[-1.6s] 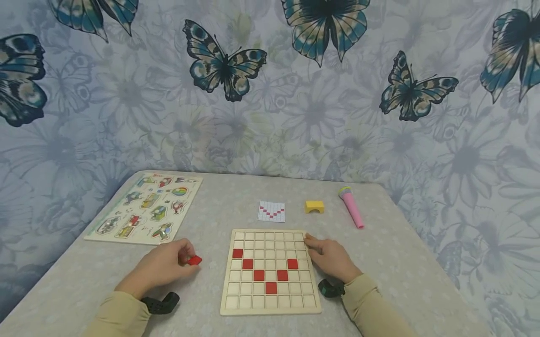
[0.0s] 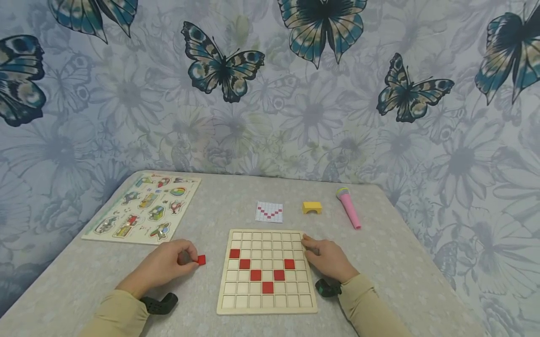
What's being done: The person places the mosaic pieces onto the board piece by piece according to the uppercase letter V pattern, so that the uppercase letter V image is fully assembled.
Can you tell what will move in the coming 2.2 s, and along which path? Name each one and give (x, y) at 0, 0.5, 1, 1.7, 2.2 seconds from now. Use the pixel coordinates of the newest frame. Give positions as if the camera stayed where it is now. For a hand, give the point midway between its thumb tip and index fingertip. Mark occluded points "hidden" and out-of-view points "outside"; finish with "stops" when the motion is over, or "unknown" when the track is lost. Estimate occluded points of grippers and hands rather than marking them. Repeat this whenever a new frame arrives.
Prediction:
red square mosaic tile: (201, 260) (202, 260) (203, 259) (233, 252) (286, 257)
left hand: (189, 263) (191, 264) (192, 263) (222, 257) (275, 258)

